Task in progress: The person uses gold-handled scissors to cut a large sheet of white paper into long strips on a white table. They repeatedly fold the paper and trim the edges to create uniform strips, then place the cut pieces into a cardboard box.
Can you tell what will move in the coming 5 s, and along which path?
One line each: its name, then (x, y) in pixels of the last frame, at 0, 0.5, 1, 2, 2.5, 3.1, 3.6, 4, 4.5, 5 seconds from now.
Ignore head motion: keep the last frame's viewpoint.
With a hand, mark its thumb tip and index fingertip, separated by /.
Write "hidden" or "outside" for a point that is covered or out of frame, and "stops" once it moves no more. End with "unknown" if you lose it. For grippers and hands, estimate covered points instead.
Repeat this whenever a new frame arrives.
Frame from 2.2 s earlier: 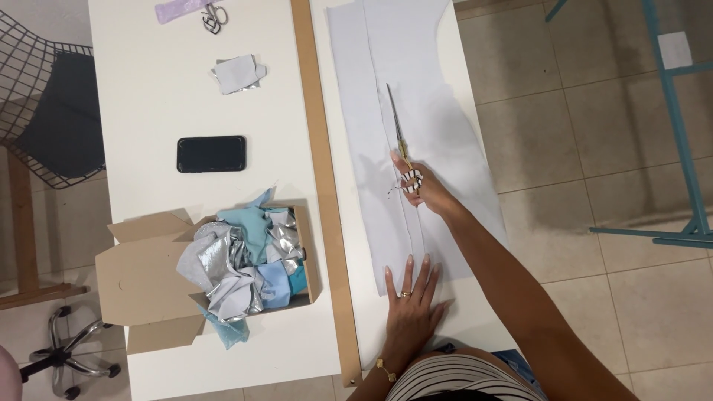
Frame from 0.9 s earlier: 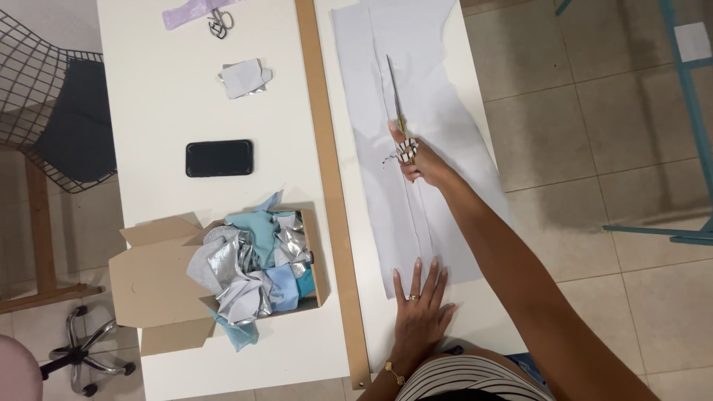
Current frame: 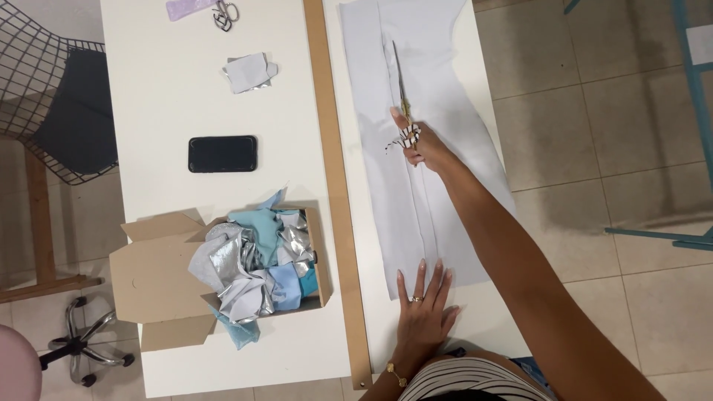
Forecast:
gold-handled scissors: (405, 109) (405, 99) (402, 88) (399, 68) (398, 62) (394, 51) (394, 47) (396, 41) (394, 33) (392, 23)
right hand: (391, 114)/(387, 112) (391, 104)/(386, 108) (385, 87)/(387, 105) (383, 66)/(389, 81) (382, 58)/(387, 75) (378, 47)/(383, 65) (377, 43)/(382, 62) (377, 41)/(382, 57) (376, 31)/(383, 52) (374, 22)/(380, 46)

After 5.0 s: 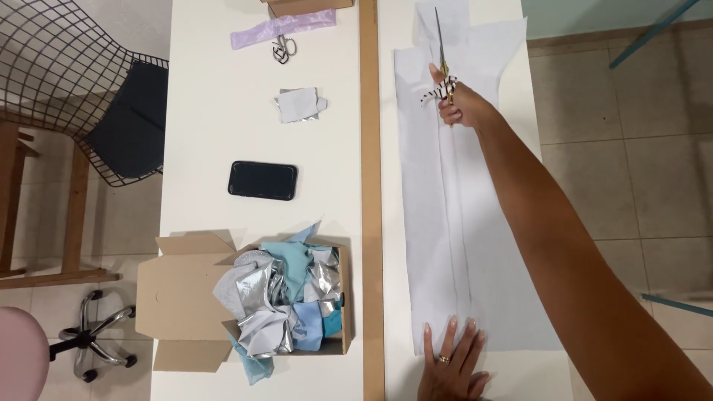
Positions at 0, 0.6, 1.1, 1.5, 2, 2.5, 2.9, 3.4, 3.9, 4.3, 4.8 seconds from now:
gold-handled scissors: (444, 68) (494, 150) (701, 186) (616, 7) outside (518, 28) (508, 48) (486, 35) (488, 72) (476, 72) (457, 76)
left hand: (490, 373)/(483, 334) (498, 373)/(486, 335) (531, 334)/(517, 300) (541, 244)/(523, 215) (520, 83)/(504, 54) (467, 68)/(449, 58) (463, 67)/(445, 53) (466, 72)/(445, 52) (467, 72)/(450, 58) (454, 114)/(423, 113) (465, 138)/(431, 136)
right hand: (428, 66)/(428, 87) (497, 155)/(514, 183) (692, 203)/(688, 226) (599, 44)/(600, 46) (475, 12)/(480, 6) (541, 26)/(533, 40) (527, 37)/(540, 58) (502, 36)/(523, 40) (501, 69)/(515, 90) (490, 87)/(481, 103) (459, 87)/(456, 112)

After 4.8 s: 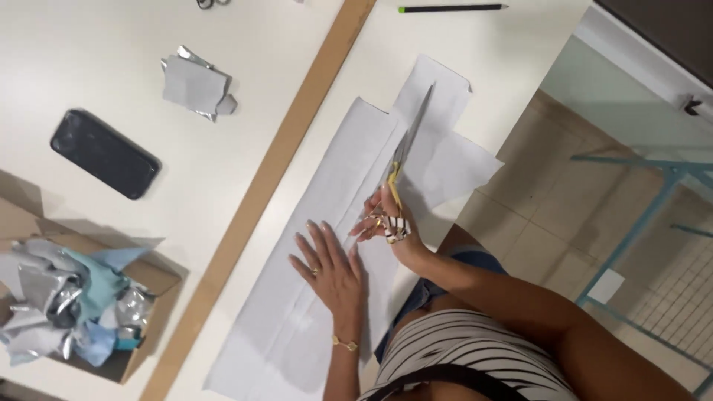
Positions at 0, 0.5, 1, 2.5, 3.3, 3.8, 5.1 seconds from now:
gold-handled scissors: (396, 169) (389, 165) (391, 164) (442, 145) (438, 138) (434, 133) (481, 41)
left hand: (355, 246)/(325, 223) (351, 246)/(321, 224) (350, 246)/(320, 225) (401, 185)/(358, 172) (402, 186)/(361, 171) (402, 186)/(361, 171) (314, 296)/(280, 317)
right hand: (387, 186)/(372, 203) (387, 172)/(373, 195) (387, 171)/(375, 199) (451, 168)/(473, 175) (445, 157)/(469, 165) (443, 149)/(470, 156) (485, 79)/(483, 58)

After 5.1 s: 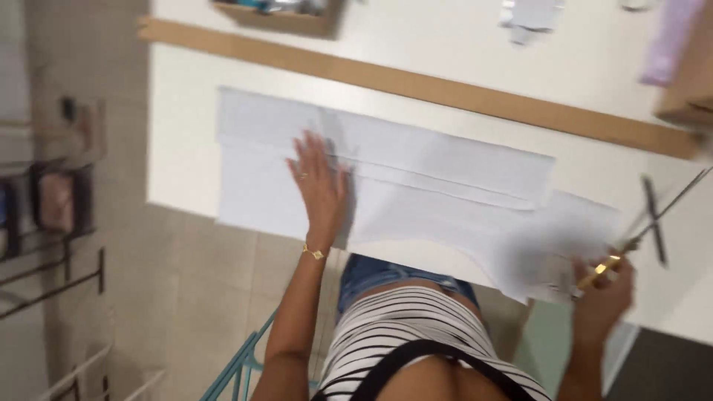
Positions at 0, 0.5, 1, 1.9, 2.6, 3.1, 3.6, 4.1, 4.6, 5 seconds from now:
gold-handled scissors: (624, 250) (625, 230) (631, 224) stops
long narrow white strip: (384, 145) (384, 145) (383, 145) (368, 184) (382, 172) (379, 171) (367, 160) (482, 109) (413, 80) (413, 80)
long wider white strip: (384, 175) (384, 175) (381, 169) (369, 201) (375, 188) (397, 182) (417, 163) (417, 163) (417, 163) (368, 169)
left hand: (346, 166)/(320, 140) (253, 147)/(220, 138) (250, 116)/(225, 127) (244, 153)/(220, 172) (244, 133)/(225, 144) (236, 119)/(229, 117) (441, 213)/(461, 177) (302, 86)/(298, 75) (185, 103)/(186, 93) (242, 153)/(223, 151)
right hand: (586, 262)/(606, 255) (608, 263)/(640, 240) (531, 178)/(563, 171) (539, 237)/(540, 225) (535, 214)/(573, 197) (552, 205)/(563, 202) (515, 228)/(525, 234) (693, 134)/(706, 125) (597, 166)/(622, 147) (549, 223)/(574, 227)

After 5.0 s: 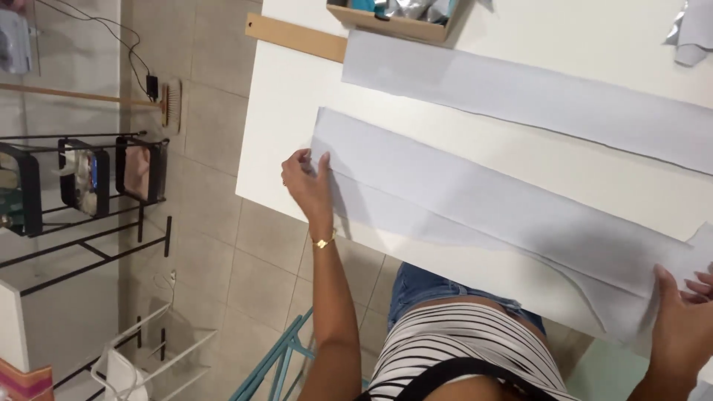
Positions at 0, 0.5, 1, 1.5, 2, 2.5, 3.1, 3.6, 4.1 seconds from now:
long wider white strip: (485, 200) (473, 196) (478, 197) (445, 189) (451, 192) (477, 201) (436, 171) stops
left hand: (324, 155)/(306, 151) (323, 150)/(308, 151) (312, 147)/(311, 155) (301, 150)/(300, 154) (303, 150)/(300, 156) (307, 149)/(304, 151) (321, 144)/(303, 135) (392, 149)/(366, 116) (372, 148)/(346, 120)
right hand: (662, 267)/(695, 276) (653, 266)/(693, 264) (656, 267)/(676, 267) (647, 266)/(666, 265) (653, 267)/(674, 270) (650, 267)/(676, 267) outside outside outside

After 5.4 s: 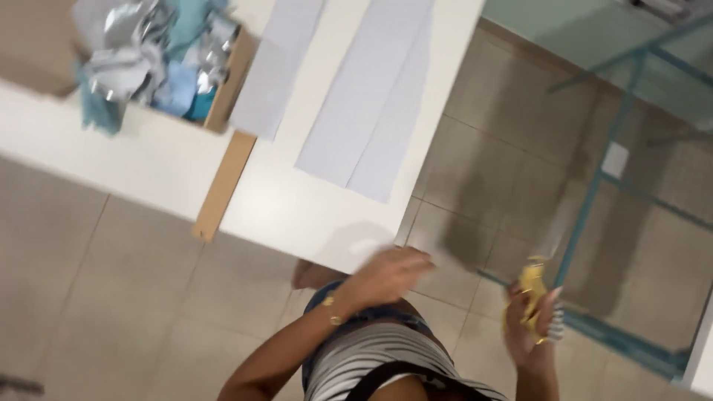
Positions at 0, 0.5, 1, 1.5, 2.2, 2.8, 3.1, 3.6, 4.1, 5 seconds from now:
gold-handled scissors: (535, 271) (345, 284) (339, 257) (330, 229) (333, 225) (341, 212) (344, 206) (348, 195) (350, 191) (353, 180)
left hand: (416, 273)/(435, 269) (298, 223)/(308, 204) (328, 210)/(339, 188) (327, 210)/(344, 187) (326, 211)/(343, 187) (327, 216)/(344, 191) (324, 221)/(344, 194) (325, 222)/(342, 202) (334, 236)/(360, 208) (325, 236)/(351, 209)
right hand: (555, 290)/(523, 285) (348, 301)/(323, 304) (329, 268)/(315, 274) (317, 227)/(313, 247) (319, 232)/(313, 247) (327, 219)/(318, 236) (328, 212)/(318, 230) (335, 199)/(324, 221) (337, 195)/(327, 219) (344, 174)/(329, 201)

